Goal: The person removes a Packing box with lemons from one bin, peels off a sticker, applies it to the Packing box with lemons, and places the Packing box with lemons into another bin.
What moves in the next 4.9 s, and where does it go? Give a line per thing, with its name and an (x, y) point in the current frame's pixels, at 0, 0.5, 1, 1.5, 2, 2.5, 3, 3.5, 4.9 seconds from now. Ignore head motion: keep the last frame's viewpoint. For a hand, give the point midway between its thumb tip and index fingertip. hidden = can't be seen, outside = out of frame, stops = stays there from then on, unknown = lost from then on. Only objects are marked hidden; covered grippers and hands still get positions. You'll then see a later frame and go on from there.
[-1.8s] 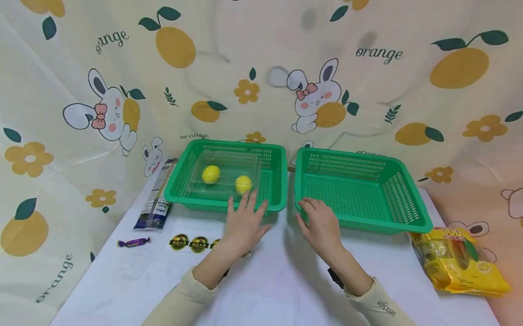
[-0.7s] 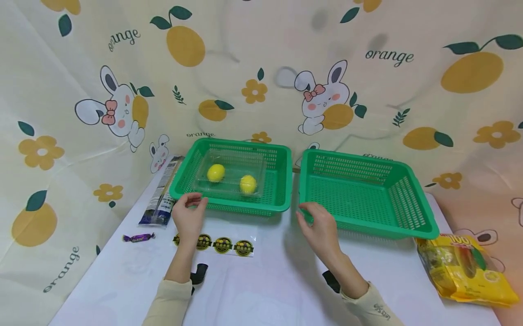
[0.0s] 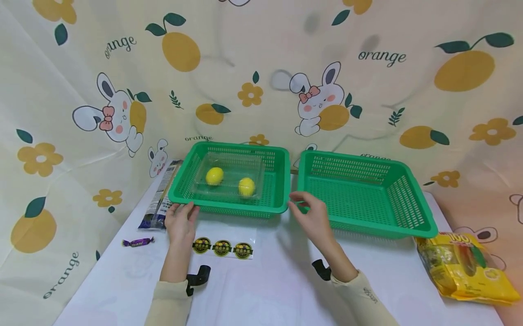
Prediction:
clear plastic box with lemons: (228, 177) (228, 177) (228, 177) (228, 177) (228, 177) (228, 177) (228, 178) (228, 179) (237, 157)
right hand: (293, 200) (280, 185) (260, 153) (259, 144) (260, 149) (257, 154) (256, 158) (256, 163) (277, 139)

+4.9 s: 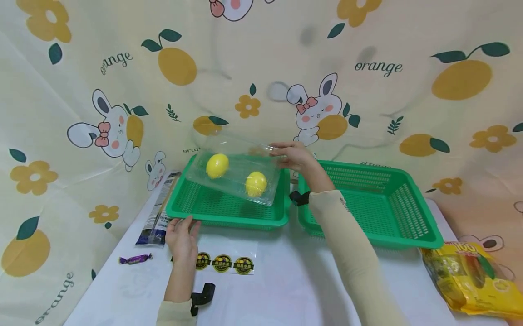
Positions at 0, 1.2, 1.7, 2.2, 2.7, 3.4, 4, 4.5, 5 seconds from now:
clear plastic box with lemons: (235, 169) (299, 303) (307, 307) (307, 304) stops
left hand: (192, 216) (192, 217) (192, 217) (192, 216) (192, 217) (192, 217) (192, 216) (188, 224) (184, 255)
right hand: (275, 149) (339, 262) (345, 270) (343, 268) (342, 266) (342, 266) (346, 260) (340, 255) (341, 258)

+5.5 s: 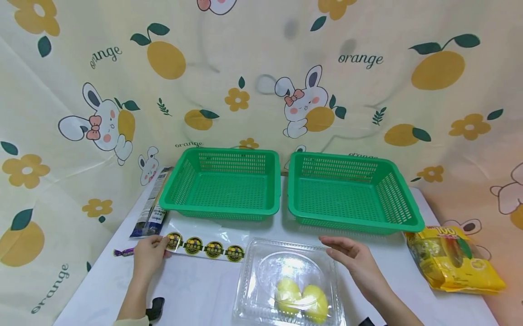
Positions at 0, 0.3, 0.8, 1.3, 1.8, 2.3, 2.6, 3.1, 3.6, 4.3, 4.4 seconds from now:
white sticker sheet: (205, 241) (198, 236) (239, 202) (314, 210) (315, 227) (290, 227) (281, 225) (279, 224) (280, 222) (287, 231) (287, 230)
round black and gold sticker: (173, 241) (163, 238) (200, 215) (271, 218) (294, 233) (293, 231) (292, 231) (292, 231) (287, 226) (299, 227) (301, 224)
left hand: (171, 240) (160, 236) (196, 213) (268, 222) (294, 233) (294, 234) (294, 234) (291, 234) (288, 235) (281, 239) (279, 239)
right hand: (328, 244) (326, 243) (325, 235) (316, 231) (297, 233) (295, 233) (295, 233) (294, 233) (296, 234) (309, 223) (312, 222)

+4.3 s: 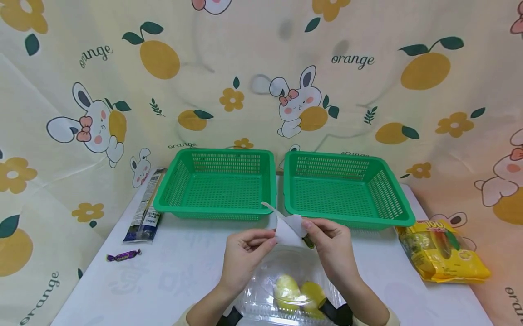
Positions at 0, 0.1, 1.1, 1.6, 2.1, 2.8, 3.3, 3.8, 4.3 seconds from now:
white sticker sheet: (286, 229) (286, 228) (197, 238) (198, 241) stops
round black and gold sticker: (297, 225) (299, 222) (327, 227) (332, 232) (332, 237) (320, 245) (313, 248) (308, 254) (301, 255)
left hand: (280, 237) (277, 238) (158, 243) (159, 252) unknown
right hand: (307, 221) (310, 220) (342, 223) (347, 228) (347, 232) (334, 241) (323, 248) (317, 253) (318, 251)

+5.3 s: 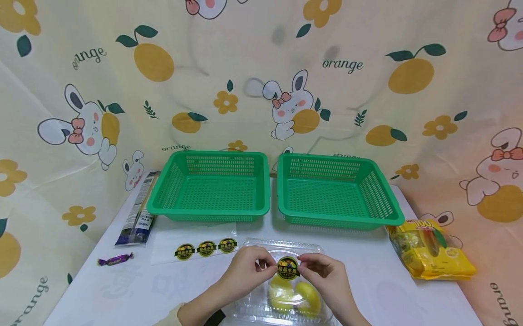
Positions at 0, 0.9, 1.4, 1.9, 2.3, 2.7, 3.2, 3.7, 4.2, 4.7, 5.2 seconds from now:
right hand: (303, 262) (298, 269) (297, 270) (296, 270) (297, 268) (296, 268) (295, 270) (296, 259) stops

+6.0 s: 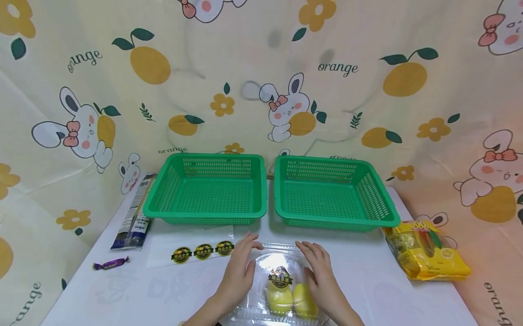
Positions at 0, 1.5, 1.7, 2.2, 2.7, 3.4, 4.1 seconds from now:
clear plastic box with lemons: (279, 286) (279, 286) (279, 286) (279, 283) (278, 282) (279, 281) (285, 270)
round black and gold sticker: (279, 278) (279, 278) (279, 278) (279, 276) (278, 275) (279, 275) (285, 261)
left hand: (263, 255) (245, 263) (244, 263) (243, 270) (244, 267) (246, 263) (250, 247)
right hand: (305, 255) (384, 224) stops

